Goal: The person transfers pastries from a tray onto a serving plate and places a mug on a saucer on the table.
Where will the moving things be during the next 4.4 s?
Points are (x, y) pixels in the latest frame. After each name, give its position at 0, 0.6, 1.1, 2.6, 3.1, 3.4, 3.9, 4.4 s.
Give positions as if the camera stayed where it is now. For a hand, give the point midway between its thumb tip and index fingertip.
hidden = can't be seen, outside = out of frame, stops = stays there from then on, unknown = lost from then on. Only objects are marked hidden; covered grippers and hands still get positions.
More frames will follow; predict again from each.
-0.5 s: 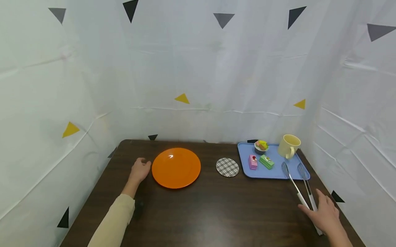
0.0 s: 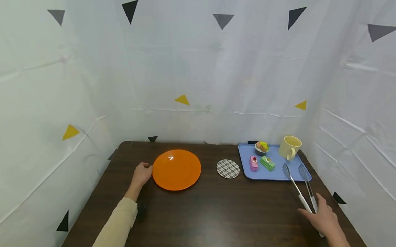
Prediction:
metal tongs with white handles: (304, 193) (304, 193) (302, 191) (302, 189) (292, 184) (283, 181) (274, 182) (268, 180)
right hand: (307, 199) (305, 200) (305, 202) (308, 199) (293, 192) (285, 189) (277, 190) (274, 189)

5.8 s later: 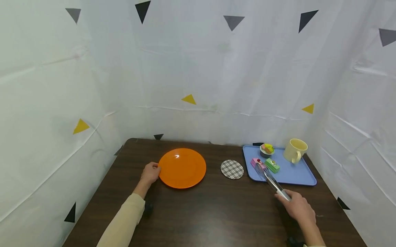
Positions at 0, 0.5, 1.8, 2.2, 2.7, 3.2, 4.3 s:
metal tongs with white handles: (271, 180) (270, 177) (239, 162) (225, 162) (206, 163) (193, 166) (189, 167)
pink cake slice: (257, 163) (256, 160) (226, 143) (211, 145) (191, 149) (178, 153) (174, 156)
right hand: (277, 190) (276, 187) (246, 170) (234, 171) (214, 172) (202, 173) (198, 176)

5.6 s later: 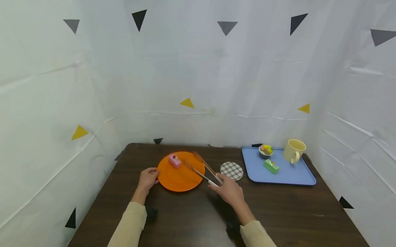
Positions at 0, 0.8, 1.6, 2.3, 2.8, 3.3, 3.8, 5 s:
metal tongs with white handles: (204, 170) (239, 173) (275, 175) (285, 177) (281, 178) (280, 178) (279, 176) (263, 169)
green cake slice: (271, 166) (271, 166) (271, 166) (271, 166) (271, 166) (272, 165) (271, 165) (253, 156)
right hand: (213, 178) (246, 179) (280, 182) (288, 186) (285, 187) (285, 186) (284, 186) (267, 176)

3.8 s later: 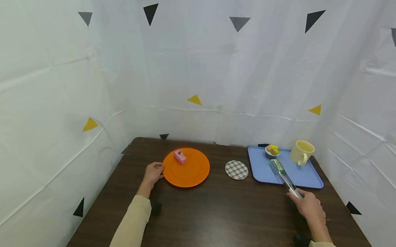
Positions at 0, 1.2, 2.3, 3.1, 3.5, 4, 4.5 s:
metal tongs with white handles: (285, 178) (268, 170) (229, 165) (213, 164) (207, 164) (202, 164) (202, 165)
green cake slice: (277, 165) (259, 155) (217, 151) (202, 152) (197, 153) (192, 154) (192, 155)
right hand: (290, 188) (273, 177) (236, 173) (220, 171) (214, 171) (210, 170) (210, 171)

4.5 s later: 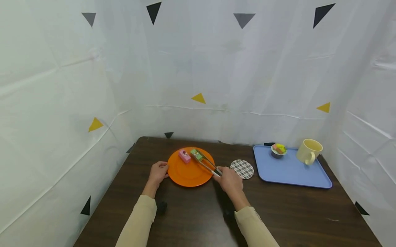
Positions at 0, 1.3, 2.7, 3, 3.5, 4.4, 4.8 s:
metal tongs with white handles: (207, 164) (232, 165) (287, 175) (292, 173) (290, 169) (287, 164) (285, 160)
right hand: (215, 170) (239, 173) (292, 185) (295, 184) (295, 179) (291, 172) (289, 169)

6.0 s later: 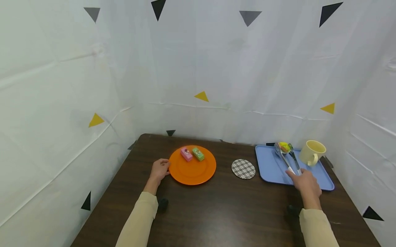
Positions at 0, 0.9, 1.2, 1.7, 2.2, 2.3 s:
metal tongs with white handles: (288, 161) (279, 154) (272, 150) (256, 152) (236, 157) (231, 159)
fruit tart with yellow topping: (283, 148) (272, 140) (264, 136) (246, 138) (225, 143) (219, 145)
right hand: (292, 169) (285, 163) (277, 160) (261, 161) (243, 165) (239, 167)

